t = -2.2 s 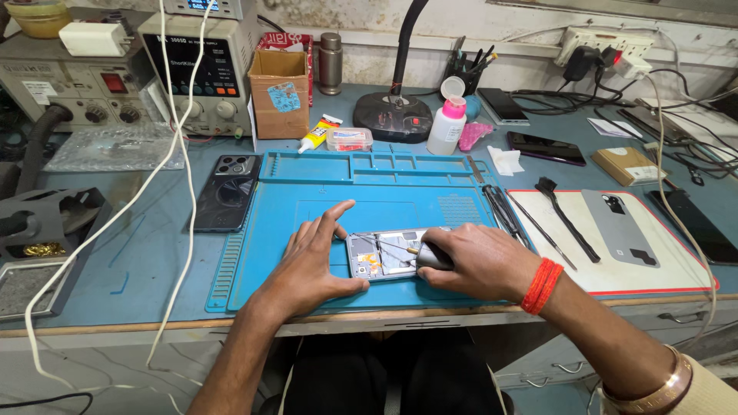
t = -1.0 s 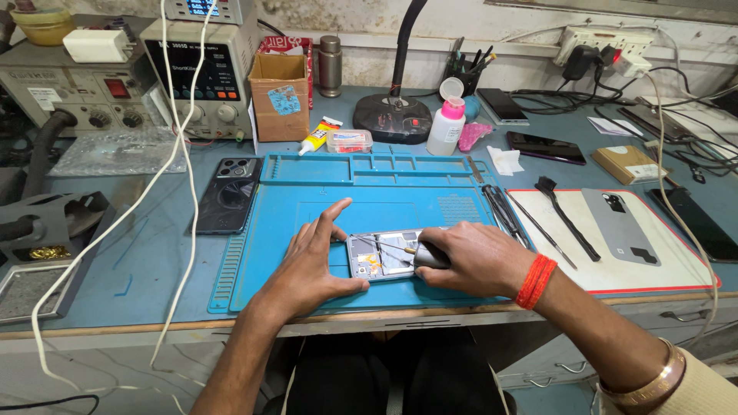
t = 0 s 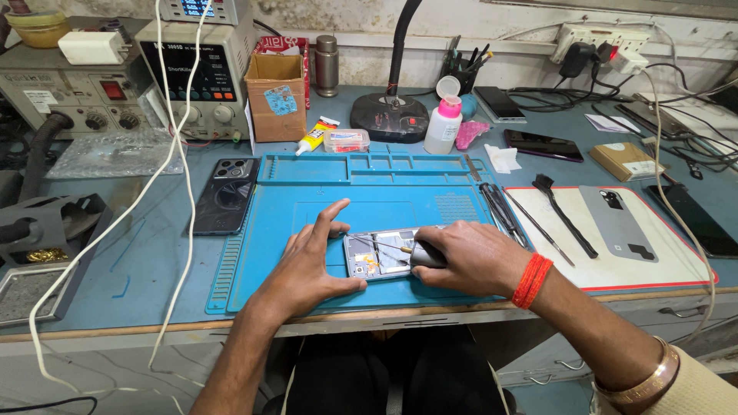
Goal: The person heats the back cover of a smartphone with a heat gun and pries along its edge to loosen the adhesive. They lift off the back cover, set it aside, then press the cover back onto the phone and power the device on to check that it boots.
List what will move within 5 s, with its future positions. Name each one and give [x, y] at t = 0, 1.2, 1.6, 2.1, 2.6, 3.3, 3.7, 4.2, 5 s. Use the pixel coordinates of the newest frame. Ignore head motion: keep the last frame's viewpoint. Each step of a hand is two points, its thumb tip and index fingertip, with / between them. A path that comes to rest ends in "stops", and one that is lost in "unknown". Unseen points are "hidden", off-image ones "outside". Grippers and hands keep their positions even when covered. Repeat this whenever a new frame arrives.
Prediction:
dark electric glue remover tool with thin metal rod: [438, 256] [449, 275] [447, 282] [458, 285] [443, 277] [446, 291] [453, 299] [514, 285] [534, 303]
left hand: [363, 292]/[345, 200] [341, 255]/[346, 254] [342, 253]/[344, 249] [337, 252]/[334, 246] [340, 256]/[337, 250] [340, 257]/[335, 254] [340, 255]/[336, 250] [308, 241]/[312, 233] [375, 297]/[356, 235]
right hand: [418, 273]/[418, 238] [430, 296]/[425, 253] [428, 304]/[424, 261] [437, 303]/[443, 274] [421, 296]/[434, 270] [425, 310]/[437, 280] [432, 319]/[438, 287] [483, 294]/[491, 279] [501, 301]/[520, 297]

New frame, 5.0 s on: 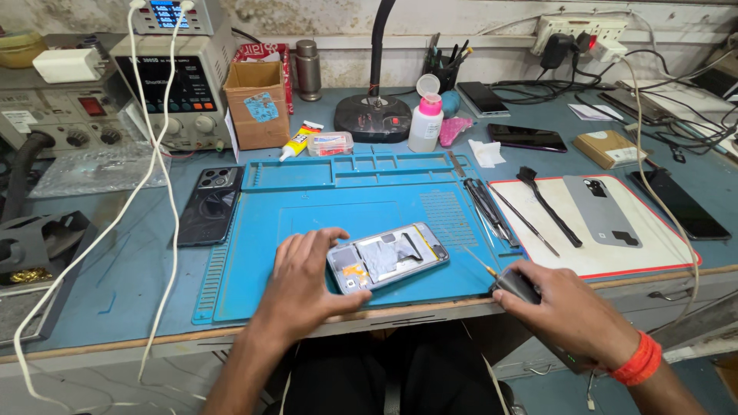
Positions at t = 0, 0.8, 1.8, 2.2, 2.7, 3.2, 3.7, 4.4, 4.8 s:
dark electric glue remover tool with thin metal rod: [525, 294] [532, 298] [534, 319] [529, 316] [527, 315] [526, 317] [524, 319] [535, 311] [533, 311]
left hand: [366, 297]/[344, 238] [397, 311]/[362, 270] [359, 308]/[327, 252] [356, 302]/[328, 256] [356, 302]/[329, 258] [355, 302]/[328, 256] [355, 301]/[328, 259] [353, 303]/[328, 258] [354, 301]/[327, 266]
right hand: [491, 294]/[511, 289] [499, 301]/[506, 279] [502, 327]/[504, 291] [499, 323]/[501, 294] [498, 324]/[501, 295] [496, 326]/[496, 293] [494, 328]/[496, 296] [505, 323]/[508, 289] [505, 324]/[507, 290]

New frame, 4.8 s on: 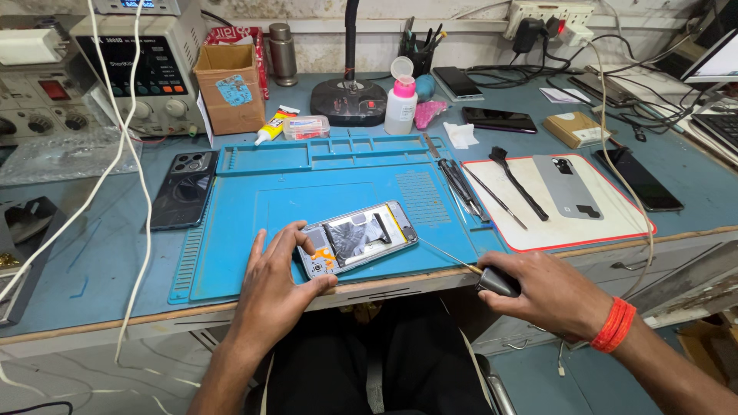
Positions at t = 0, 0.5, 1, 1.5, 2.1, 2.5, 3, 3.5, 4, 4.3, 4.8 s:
dark electric glue remover tool with thin metal rod: [506, 285] [505, 285] [505, 284] [503, 285] [501, 287] [499, 288] [496, 292] [482, 288] [467, 287] [463, 291] [461, 284]
left hand: [334, 282]/[307, 248] [334, 281]/[308, 248] [333, 282]/[307, 241] [334, 281]/[307, 247] [334, 280]/[306, 248] [335, 279]/[307, 247] [335, 280]/[311, 241] [338, 279]/[320, 243] [360, 282]/[364, 237] [354, 283]/[349, 280] [347, 267]/[343, 265]
right hand: [480, 297]/[482, 266] [477, 296]/[480, 268] [476, 297]/[477, 268] [475, 298]/[476, 269] [474, 300]/[475, 269] [472, 301]/[472, 269] [474, 304]/[470, 273] [461, 304]/[450, 266] [447, 308]/[435, 264] [448, 315]/[429, 269] [446, 307]/[432, 261]

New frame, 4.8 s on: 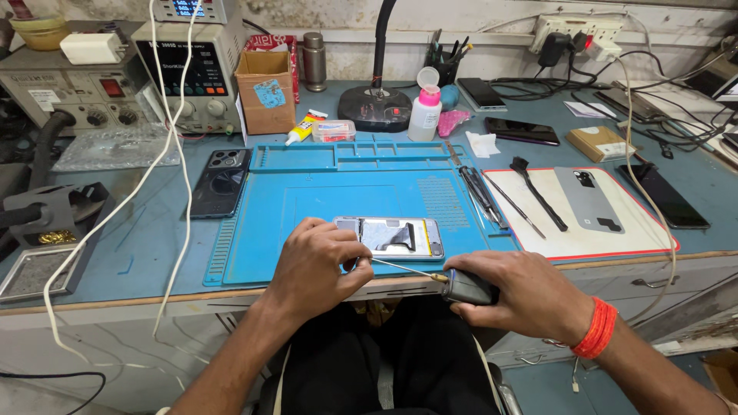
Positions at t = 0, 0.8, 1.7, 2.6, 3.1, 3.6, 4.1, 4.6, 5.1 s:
dark electric glue remover tool with thin metal rod: [476, 289] [497, 273] [499, 272] [512, 292] stops
left hand: [366, 265]/[362, 263] [302, 227]/[309, 218] [299, 221]/[300, 203] [368, 288]/[347, 234] [377, 291]/[352, 237] stops
right hand: [460, 310]/[448, 265] [474, 290]/[472, 250] [473, 285]/[477, 250] [483, 294]/[504, 281] [484, 295]/[502, 283] [484, 292]/[507, 281] [480, 296]/[501, 283] stops

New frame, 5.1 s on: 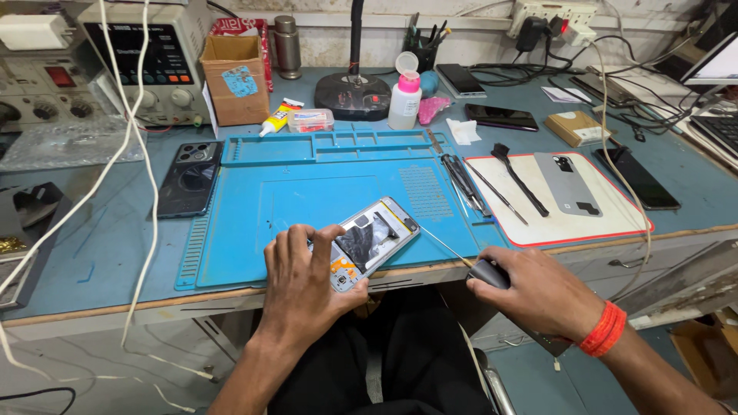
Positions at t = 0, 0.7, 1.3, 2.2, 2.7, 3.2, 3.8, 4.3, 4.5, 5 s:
opened smartphone with exposed internals: [369, 242] [367, 241] [364, 239] [363, 233] [369, 220] [373, 213] stops
dark electric glue remover tool with thin metal rod: [496, 280] [492, 279] [488, 279] [487, 274] [499, 275] [480, 277] [459, 277] [458, 281] [457, 282] [451, 278]
left hand: [363, 285]/[336, 229] [360, 280]/[335, 226] [353, 275]/[329, 221] [344, 269]/[325, 216] [324, 234]/[334, 193] [379, 243]/[381, 242] [358, 240]/[359, 239] [357, 242]/[356, 242] [355, 242]/[356, 243] [352, 232]/[353, 230]
right hand: [467, 283]/[481, 267] [464, 284]/[480, 269] [462, 283]/[480, 269] [459, 275]/[477, 268] [470, 279]/[478, 262] [453, 293]/[448, 257] [437, 295]/[431, 255] [438, 299]/[433, 258] [436, 299]/[433, 256] [433, 294]/[430, 251]

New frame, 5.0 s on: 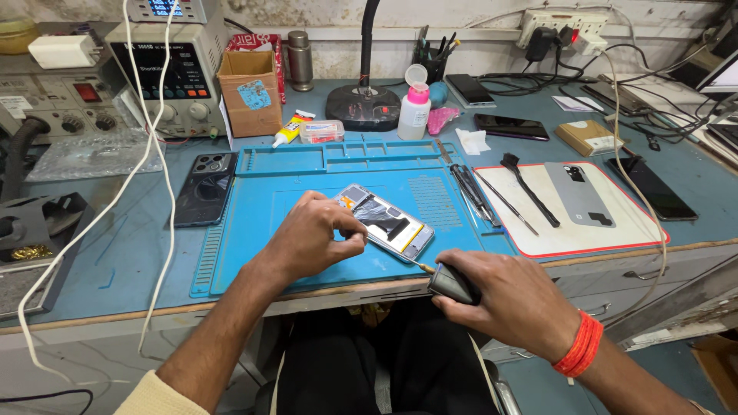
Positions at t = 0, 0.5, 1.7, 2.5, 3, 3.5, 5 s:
dark electric glue remover tool with thin metal rod: [460, 288] [464, 290] [505, 270] [517, 274] [520, 275] [516, 279] [505, 293]
left hand: [361, 241]/[363, 239] [322, 210]/[323, 210] [379, 254]/[378, 227] [403, 273]/[402, 228] stops
right hand: [442, 304]/[439, 260] [444, 306]/[444, 261] [478, 281]/[492, 264] [491, 288]/[499, 259] [496, 290]/[503, 262] [491, 294]/[498, 261] [475, 305]/[487, 280]

